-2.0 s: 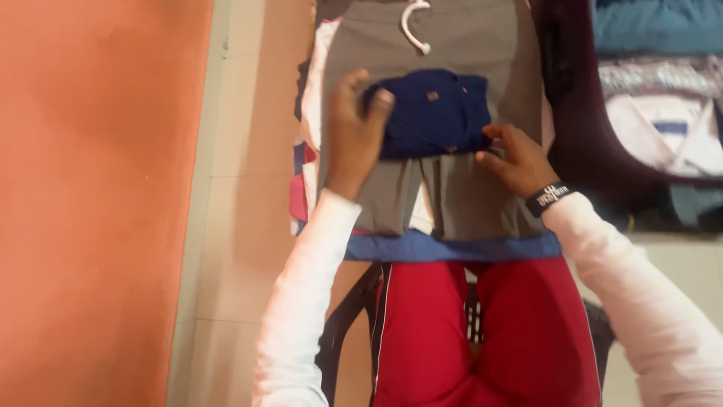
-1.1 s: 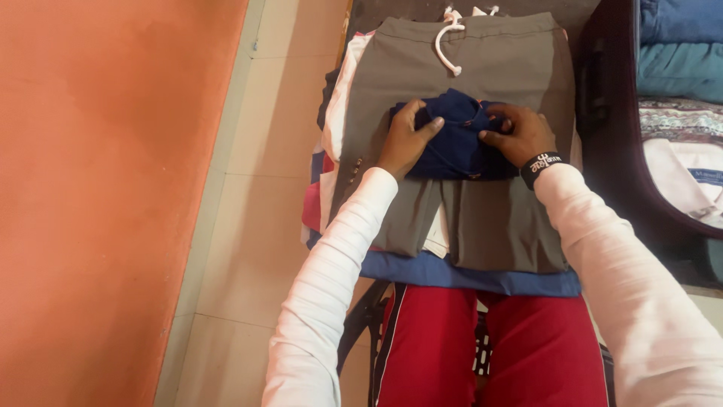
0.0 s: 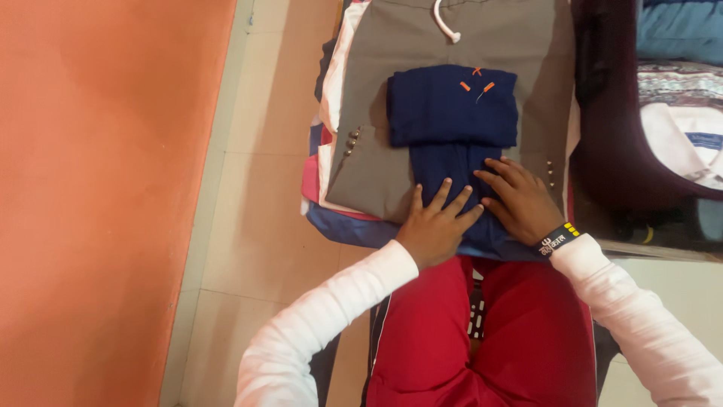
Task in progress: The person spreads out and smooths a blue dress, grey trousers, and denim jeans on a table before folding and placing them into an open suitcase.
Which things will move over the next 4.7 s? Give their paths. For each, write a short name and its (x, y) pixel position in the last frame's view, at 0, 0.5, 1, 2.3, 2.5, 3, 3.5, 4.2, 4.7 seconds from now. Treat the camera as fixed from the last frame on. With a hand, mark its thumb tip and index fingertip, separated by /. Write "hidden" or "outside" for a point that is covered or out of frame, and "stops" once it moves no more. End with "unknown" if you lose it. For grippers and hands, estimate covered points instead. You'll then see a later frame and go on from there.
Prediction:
navy blue embroidered dress: (454, 136) (455, 209) (458, 214) (469, 130) (469, 148) (464, 155) (458, 203) (462, 171) (465, 170)
left hand: (460, 233)/(478, 207) (466, 326)/(483, 294) (406, 221)/(428, 205) (425, 77)/(415, 70) (440, 255)/(419, 232) (433, 289)/(441, 271) (426, 269)/(431, 240) (456, 34)/(442, 10) (446, 93)/(436, 67)
right hand: (483, 199)/(478, 168) (490, 237)/(486, 202) (504, 230)/(489, 203) (531, 89)/(557, 57) (506, 236)/(512, 211) (469, 290)/(464, 262) (502, 252)/(489, 224) (536, 44)/(565, 22) (516, 106)/(530, 87)

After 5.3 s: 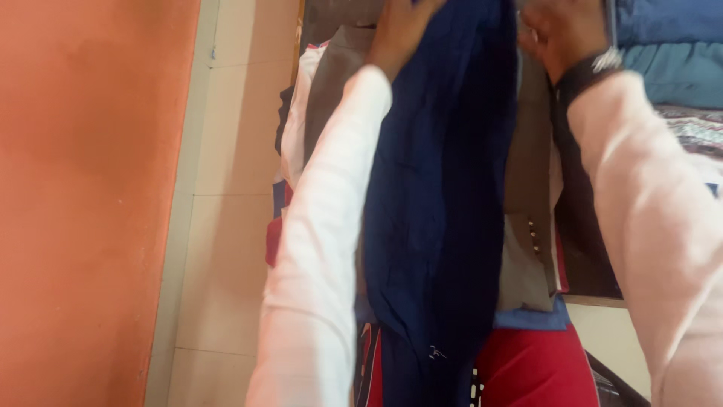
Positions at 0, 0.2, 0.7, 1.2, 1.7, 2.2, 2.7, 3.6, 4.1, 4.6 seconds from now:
navy blue embroidered dress: (441, 187) (448, 202) (440, 227) (445, 233) (437, 241) (432, 230) (390, 223) (407, 174) (404, 188) (460, 187)
left hand: outside (443, 153)/(440, 128) (434, 348)/(422, 321) (417, 327)/(413, 316) (381, 355)/(389, 330) (351, 368)/(356, 349) (300, 312)/(292, 300) (317, 60)/(293, 44) (436, 70)/(407, 64) unknown
right hand: (534, 20)/(523, 13) (489, 160)/(495, 138) (494, 357)/(475, 310) (494, 356)/(476, 310) (454, 202)/(454, 173) (362, 65)/(363, 22) (402, 196)/(395, 167) (398, 210)/(395, 179) (440, 237)/(432, 216) (537, 271)/(560, 259)

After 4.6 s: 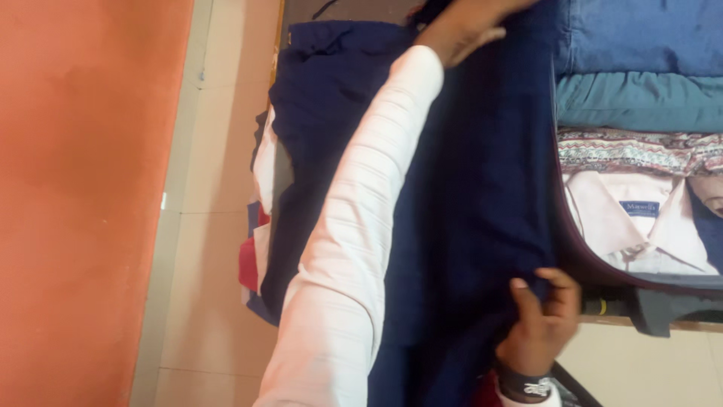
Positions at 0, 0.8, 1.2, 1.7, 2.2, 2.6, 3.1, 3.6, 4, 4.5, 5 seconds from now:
navy blue embroidered dress: (435, 203) (422, 245) (412, 252) (410, 212) outside (437, 403) (437, 218) (449, 223) (415, 244) (420, 252) (436, 276)
right hand: (507, 284)/(528, 272) (530, 383)/(503, 343) (545, 342)/(544, 333) (587, 305)/(556, 280) outside (619, 291)/(592, 271) (520, 314)/(537, 267) (548, 317)/(561, 296) (552, 328)/(541, 311) (560, 316)/(558, 298) (627, 389)/(622, 369)

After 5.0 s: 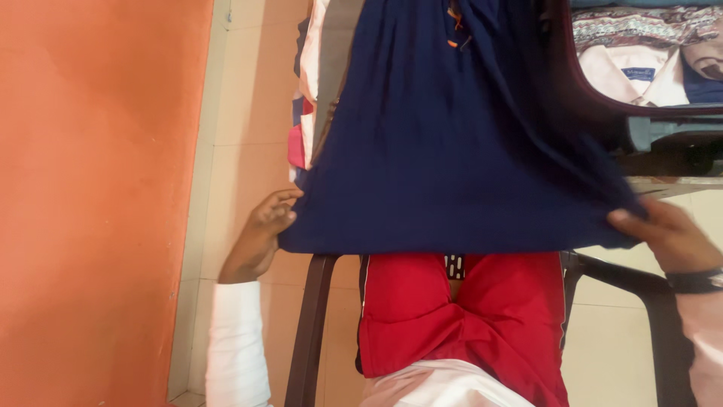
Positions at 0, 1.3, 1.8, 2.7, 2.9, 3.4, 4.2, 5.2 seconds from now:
navy blue embroidered dress: (458, 130) (459, 153) (451, 202) (445, 178) (438, 172) (428, 176) (431, 207) (433, 158)
left hand: (294, 214)/(296, 193) (272, 214)/(283, 175) (284, 323)/(292, 322) (352, 104)/(341, 97) (316, 103)/(309, 102) (318, 121)/(307, 117) (314, 164)/(307, 169) (344, 9)/outside
right hand: (611, 218)/(609, 212) (639, 216)/(629, 184) (644, 304)/(631, 296) (501, 138)/(514, 111) (514, 137)/(519, 128) (494, 106)/(514, 77) (522, 172)/(523, 154) unknown

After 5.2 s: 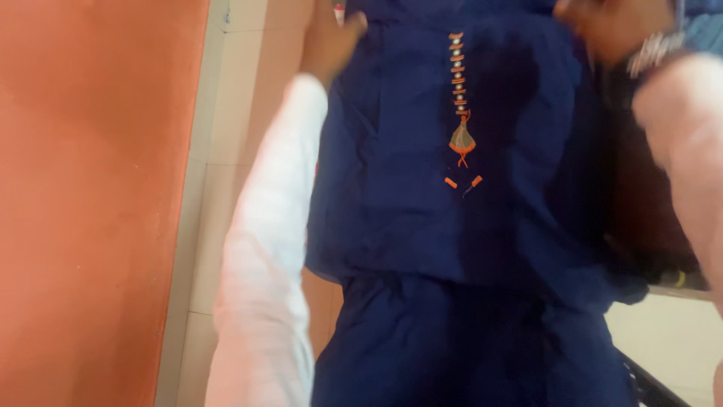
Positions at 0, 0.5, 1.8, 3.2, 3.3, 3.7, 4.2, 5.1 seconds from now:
navy blue embroidered dress: (469, 226) (474, 237) (479, 264) (482, 282) (482, 285) (487, 317) (483, 314) (495, 368)
left hand: (362, 41)/(335, 5) (350, 277)/(332, 251) outside/(319, 392) (423, 351)/(415, 316) (419, 342)/(422, 318) (437, 365)/(418, 356) (417, 337)/(420, 325) (426, 366)/(416, 355)

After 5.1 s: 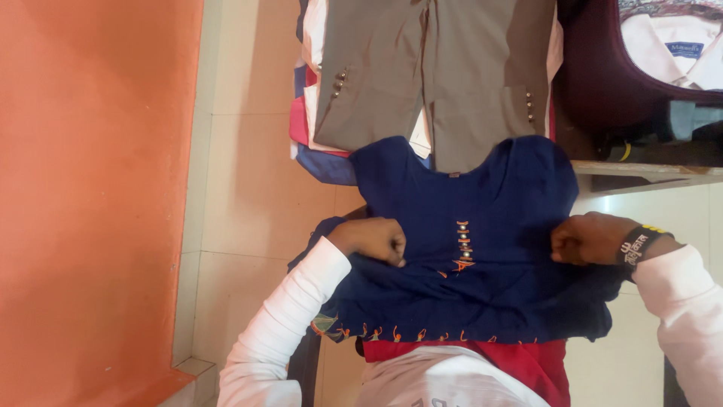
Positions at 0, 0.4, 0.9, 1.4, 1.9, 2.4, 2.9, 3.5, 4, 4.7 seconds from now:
navy blue embroidered dress: (463, 260) (460, 257) (462, 245) (478, 265) (480, 285) (498, 172) (455, 110) (461, 115) (521, 86) (542, 44)
left hand: (402, 259)/(395, 252) (392, 186)/(378, 152) (389, 166)/(380, 141) (535, 299)/(546, 282) (460, 222)/(492, 207) (322, 60)/(346, 62) outside (428, 181)/(426, 166) (436, 134)/(442, 130) (408, 118)/(404, 117)
right hand: (550, 256)/(562, 252) (542, 209)/(555, 198) (521, 222)/(530, 212) (552, 231)/(505, 197) (548, 349)/(527, 311) outside outside (474, 182)/(462, 175) outside outside

